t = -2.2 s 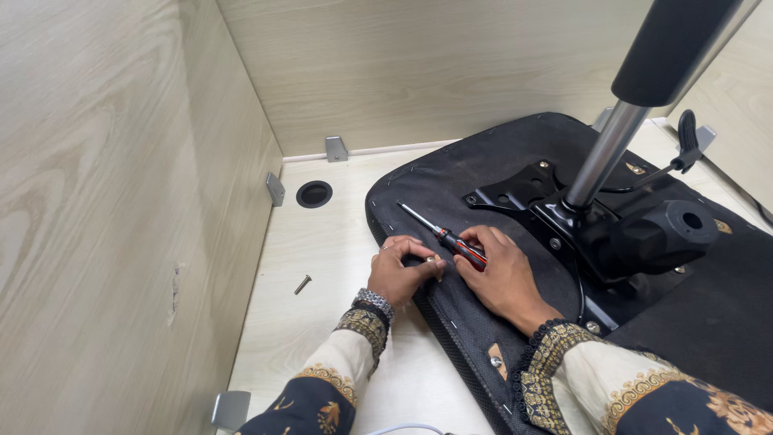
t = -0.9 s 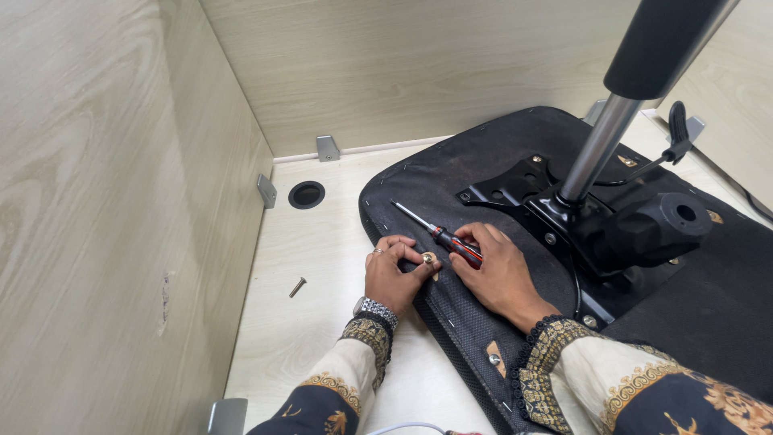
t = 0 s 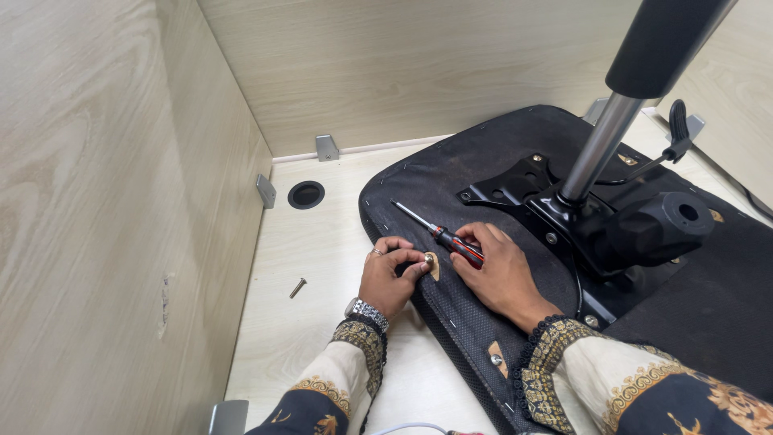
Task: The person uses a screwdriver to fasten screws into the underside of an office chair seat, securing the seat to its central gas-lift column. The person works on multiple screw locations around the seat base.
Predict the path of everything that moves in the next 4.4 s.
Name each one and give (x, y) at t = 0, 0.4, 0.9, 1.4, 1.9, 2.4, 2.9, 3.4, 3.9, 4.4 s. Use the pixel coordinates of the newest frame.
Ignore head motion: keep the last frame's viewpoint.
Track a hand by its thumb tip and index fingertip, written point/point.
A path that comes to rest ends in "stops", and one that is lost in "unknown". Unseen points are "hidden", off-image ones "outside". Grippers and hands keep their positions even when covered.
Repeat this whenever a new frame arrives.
red and black screwdriver: (443, 236) (442, 236) (441, 236) (442, 236) (442, 237) (441, 237) (443, 236) (444, 234) (438, 234) (349, 299)
metal screw: (429, 259) (428, 259) (427, 259) (427, 260) (427, 260) (432, 256) (440, 260) (426, 249) (406, 251) (313, 299)
left hand: (426, 267)/(425, 260) (426, 267)/(423, 260) (428, 266)/(422, 260) (433, 268)/(435, 257) (437, 266)/(420, 265) (439, 268)/(420, 261) (438, 264)/(430, 261) (422, 249)/(417, 250) (403, 253)/(406, 246) (319, 296)/(318, 291)
right hand: (453, 258)/(460, 237) (453, 259)/(461, 238) (452, 258)/(459, 238) (453, 259)/(460, 237) (453, 259)/(460, 239) (453, 258)/(461, 237) (455, 258)/(462, 238) (454, 258)/(461, 235) (446, 251)/(453, 240) (352, 324)/(365, 300)

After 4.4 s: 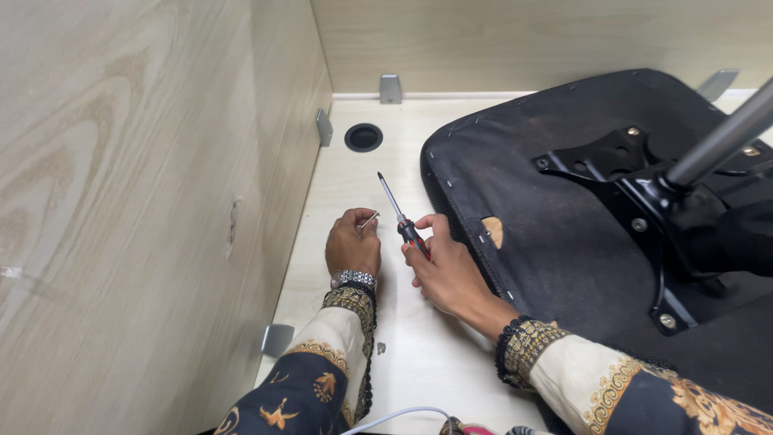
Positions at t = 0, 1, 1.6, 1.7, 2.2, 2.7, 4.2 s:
red and black screwdriver: (405, 225) (387, 270) (415, 255) (438, 250) (581, 239) (589, 228) (574, 232)
black chair seat with gas-lift column: (662, 230) (662, 230) (662, 230) (662, 230) (662, 230) (635, 235) (643, 228)
metal screw: (368, 221) hidden hidden hidden (368, 227) (372, 241) (372, 241)
metal screw: (361, 206) (361, 206) (361, 206) (361, 206) (361, 206) (361, 206) (358, 228)
left hand: (372, 222)/(370, 217) (340, 253)/(342, 241) (341, 245)/(351, 241) (344, 244)/(352, 239) (368, 230)/(362, 207) (531, 193)/(526, 153) (370, 250)/(375, 245)
right hand: (405, 247)/(419, 231) (391, 299)/(403, 274) (423, 291)/(436, 259) (449, 286)/(464, 255) (582, 271)/(601, 243) (593, 260)/(610, 241) (581, 264)/(599, 248)

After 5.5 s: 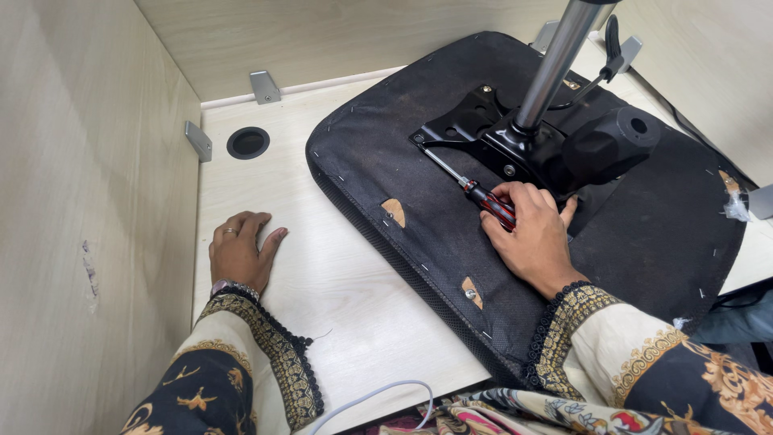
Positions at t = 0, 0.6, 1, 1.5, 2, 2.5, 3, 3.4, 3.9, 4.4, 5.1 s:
red and black screwdriver: (471, 188) (470, 188) (470, 188) (527, 179) (511, 188) stops
black chair seat with gas-lift column: (527, 173) (527, 173) (527, 173) (506, 167) stops
metal screw: (277, 240) (277, 240) (277, 240) (277, 240) (270, 238) (262, 236) (254, 234) (250, 236) (251, 234) (261, 222) (261, 222)
left hand: (284, 231)/(266, 220) (280, 232)/(262, 232) (301, 190)/(276, 163) (426, 145)/(422, 133) (315, 226)/(309, 206) (280, 251)/(270, 248) (253, 250)/(242, 236) (252, 248)/(230, 237) (256, 248)/(230, 237) (274, 224)/(246, 206) (430, 150)/(428, 135)
right hand: (483, 217)/(495, 201) (480, 216)/(495, 198) (481, 216)/(494, 197) (525, 208)/(544, 198) (513, 213)/(534, 211) (515, 213)/(539, 213) (516, 213)/(539, 214) (515, 213)/(540, 215) (515, 213)/(538, 216) (517, 211)/(539, 213) (514, 211)/(530, 208)

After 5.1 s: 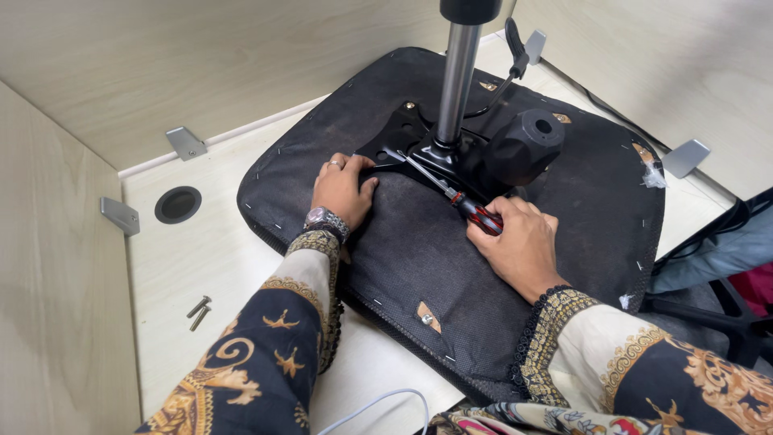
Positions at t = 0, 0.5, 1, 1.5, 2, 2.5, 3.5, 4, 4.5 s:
red and black screwdriver: (460, 199) (462, 202) (464, 203) (462, 205) (465, 211) (452, 217) (447, 213) (488, 196) (488, 209)
black chair seat with gas-lift column: (449, 187) (447, 190) (446, 190) (443, 193) (441, 198) (443, 211) (434, 205) (436, 214) (432, 219)
left hand: (374, 181)/(369, 166) (375, 178)/(367, 169) (364, 176)/(376, 171) (359, 179)/(374, 174) (354, 194)/(367, 186) (353, 223)/(360, 213) (375, 214)/(377, 205) (395, 227)/(377, 199) (450, 253)/(445, 220)
right hand: (470, 227)/(485, 219) (473, 231)/(488, 221) (474, 238)/(482, 225) (473, 239)/(482, 222) (478, 243)/(484, 225) (474, 247)/(479, 221) (473, 239)/(476, 218) (485, 227)/(501, 218) (512, 239)/(526, 224)

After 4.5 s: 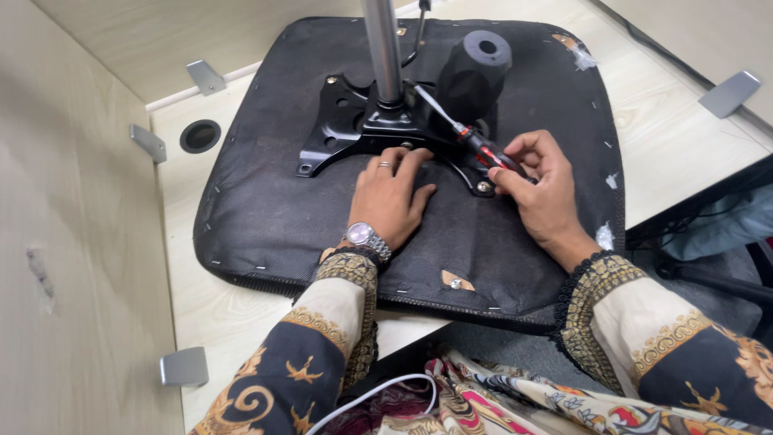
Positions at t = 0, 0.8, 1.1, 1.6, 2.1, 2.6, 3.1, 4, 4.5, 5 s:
red and black screwdriver: (471, 138) (471, 136) (475, 125) (574, 88) (602, 96) (600, 107) (601, 114) (600, 114) (598, 117) (588, 107)
black chair seat with gas-lift column: (411, 150) (432, 138) (457, 130) (458, 136) (451, 146) stops
left hand: (432, 186)/(427, 151) (444, 173)/(433, 156) (473, 186)/(445, 163) (512, 194)/(476, 166) (506, 192)/(476, 181) (503, 196)/(476, 185) (504, 202)/(479, 183) (504, 200)/(480, 187) (502, 199)/(478, 186) (500, 192)/(479, 188)
right hand: (495, 169)/(510, 152) (489, 170)/(505, 150) (494, 161)/(508, 138) (593, 79)/(615, 40) (614, 67)/(620, 33) (604, 90)/(614, 46) (605, 95)/(613, 45) (601, 99)/(600, 47) (595, 106)/(598, 55) (576, 102)/(578, 52)

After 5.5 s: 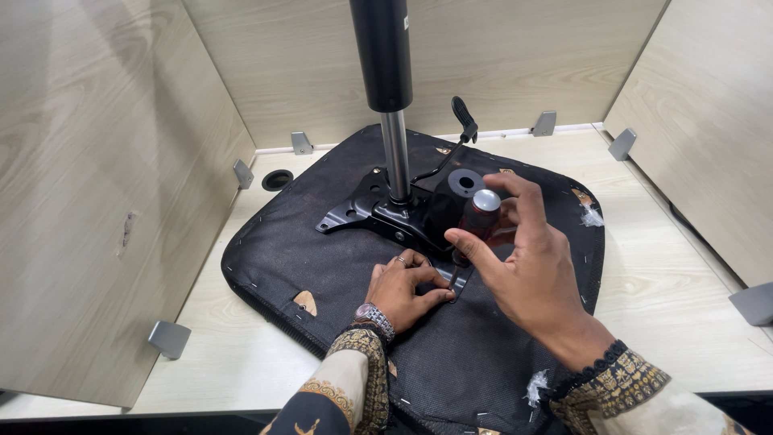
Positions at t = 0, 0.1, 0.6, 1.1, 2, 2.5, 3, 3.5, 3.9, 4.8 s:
red and black screwdriver: (469, 239) (464, 237) (463, 244) (443, 241) (463, 239) (463, 241) (451, 240) (458, 248) (450, 245) (440, 251)
right hand: (452, 233)/(486, 183) (448, 234)/(468, 190) (441, 230)/(447, 216) (433, 225)/(445, 208) (480, 189)/(460, 196) (475, 205)/(463, 208) (456, 206)/(467, 187) (453, 204)/(459, 208) (468, 212)/(437, 209) (460, 221)/(422, 216)

